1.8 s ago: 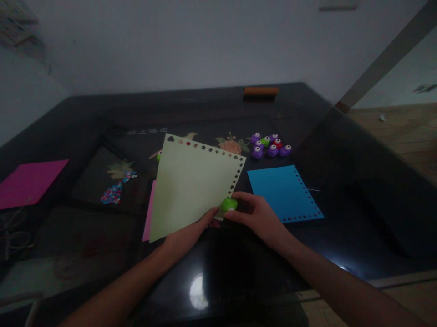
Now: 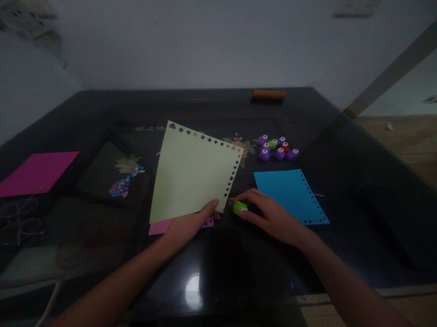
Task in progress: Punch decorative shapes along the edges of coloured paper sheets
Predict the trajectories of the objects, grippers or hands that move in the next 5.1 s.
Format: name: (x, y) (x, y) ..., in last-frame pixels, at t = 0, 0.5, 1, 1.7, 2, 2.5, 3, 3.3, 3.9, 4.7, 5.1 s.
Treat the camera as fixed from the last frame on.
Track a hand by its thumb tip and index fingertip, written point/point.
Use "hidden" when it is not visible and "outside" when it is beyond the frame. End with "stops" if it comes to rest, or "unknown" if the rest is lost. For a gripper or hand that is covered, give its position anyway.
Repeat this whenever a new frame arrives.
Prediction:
pale green paper sheet: (195, 174) (193, 173) (205, 173) (199, 163) (207, 164) (215, 161) (219, 162) (222, 162) (237, 174) (248, 176) (285, 173)
green craft punch: (240, 208) (243, 204) (248, 195) (258, 181) (280, 164) (281, 158) (275, 160) stops
left hand: (216, 201)/(219, 218) (216, 200)/(220, 218) (214, 196)/(220, 210) (215, 197)/(220, 200) (218, 200)/(221, 202) (215, 196)/(216, 200) (216, 196)/(216, 202) (215, 196)/(215, 200) (222, 204)/(222, 210) (226, 201)/(224, 207) (251, 189)/(245, 204)
right hand: (237, 214)/(231, 204) (239, 210)/(235, 197) (243, 206)/(240, 189) (254, 190)/(254, 176) (279, 168)/(279, 158) (281, 163)/(280, 155) (277, 163)/(275, 155) (280, 161)/(277, 151) (269, 170)/(267, 167) (275, 175)/(276, 172) (306, 178)/(305, 174)

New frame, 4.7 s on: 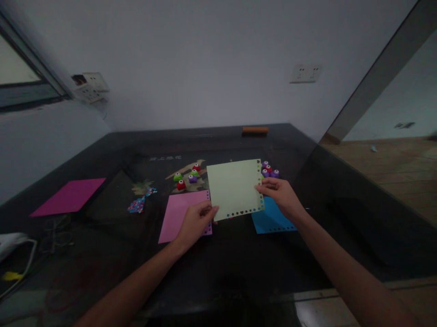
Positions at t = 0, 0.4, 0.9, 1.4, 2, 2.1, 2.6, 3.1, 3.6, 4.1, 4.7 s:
pale green paper sheet: (236, 189) (261, 185) (277, 188) (275, 204) (275, 206) stops
left hand: (219, 208)/(219, 215) (238, 198)/(235, 211) (246, 216)/(247, 220) (247, 225)/(257, 218) (247, 226)/(257, 220) (247, 227)/(257, 221) (247, 227)/(256, 221) (247, 227)/(257, 221) (247, 225)/(259, 218) (185, 194)/(190, 191) (177, 198)/(180, 193)
right hand: (255, 187)/(257, 186) (278, 189)/(279, 187) (292, 193)/(293, 189) (290, 203)/(289, 193) (290, 204)/(287, 195) (290, 204)/(287, 195) (292, 200)/(292, 197) (290, 203)/(292, 200) (291, 201)/(292, 200) (292, 198)/(294, 200) (235, 190)/(234, 191)

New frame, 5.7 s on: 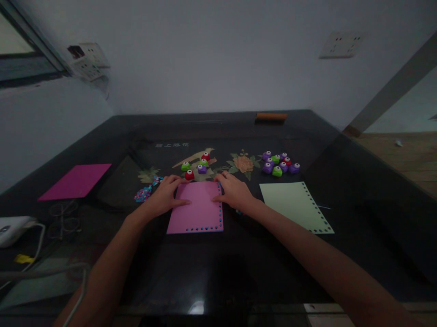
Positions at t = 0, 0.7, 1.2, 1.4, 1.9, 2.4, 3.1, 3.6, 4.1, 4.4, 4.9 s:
light pink paper sheet: (197, 206) (196, 205) (194, 193) (195, 191) (206, 173) (227, 171) (253, 175) (253, 177) (259, 175) (259, 175) (263, 172)
left hand: (191, 201)/(190, 184) (184, 190)/(181, 186) (181, 177)/(178, 176) (180, 175)/(178, 174) (190, 180)/(192, 187) (211, 183)/(209, 197) (231, 190)/(230, 199) (231, 191)/(230, 199) (218, 182)/(218, 192) (190, 171)/(191, 167) (192, 178)/(189, 172)
right hand: (213, 200)/(215, 182) (215, 196)/(218, 191) (211, 189)/(210, 190) (209, 194)/(214, 198) (220, 178)/(223, 182) (238, 185)/(239, 189) (259, 194)/(260, 201) (257, 198)/(256, 198) (258, 198)/(257, 193) (258, 198)/(258, 193) (260, 195)/(259, 188)

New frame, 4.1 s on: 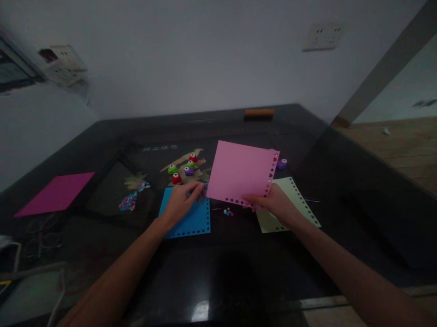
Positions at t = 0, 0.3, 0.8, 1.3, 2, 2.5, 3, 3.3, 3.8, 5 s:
light pink paper sheet: (242, 174) (242, 175) (247, 172) (248, 172) (254, 166) (256, 165) (257, 163) (259, 162) (253, 164) (245, 171)
red craft punch: (176, 178) (176, 178) (176, 179) (178, 177) (208, 192) (219, 198) (218, 196) (219, 196) (219, 197) (216, 193)
left hand: (202, 185)/(204, 195) (176, 174)/(177, 170) (180, 181)/(177, 176) (181, 180)/(178, 174) (216, 199)/(216, 187) (220, 197)/(225, 190) (221, 198)/(223, 190) (223, 199)/(223, 192) (224, 200)/(224, 193) (219, 194)/(218, 192)
right hand: (243, 198)/(244, 192) (244, 198)/(244, 192) (246, 194)/(246, 188) (247, 193)/(246, 185) (248, 188)/(249, 189) (248, 188)/(249, 185) (250, 186)/(252, 190) (249, 187)/(251, 189) (246, 190)/(248, 190) (242, 195)/(241, 188)

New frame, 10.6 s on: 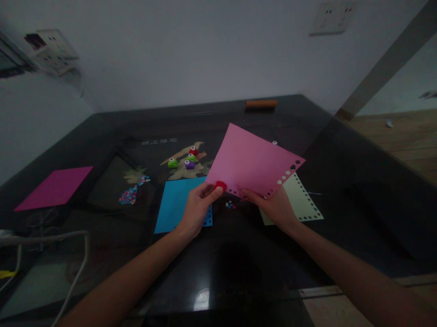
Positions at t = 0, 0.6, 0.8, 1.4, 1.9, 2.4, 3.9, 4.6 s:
light pink paper sheet: (253, 163) (256, 159) (259, 157) (262, 155) (262, 154) (262, 154) (310, 163) (305, 164)
red craft punch: (221, 187) (223, 189) (223, 191) (223, 200) (223, 204) (222, 201) (233, 168) (247, 148)
left hand: (223, 188)/(224, 185) (226, 192)/(224, 186) (227, 192)/(226, 186) (220, 209)/(232, 195) (218, 213)/(236, 199) (218, 209)/(233, 194) (240, 174)/(239, 165) (252, 148)/(249, 144)
right hand: (244, 191)/(245, 183) (247, 188)/(247, 182) (248, 186)/(249, 178) (250, 184)/(251, 179) (251, 185)/(252, 180) (259, 174)/(253, 174) (319, 171)/(317, 167) (317, 172)/(313, 168)

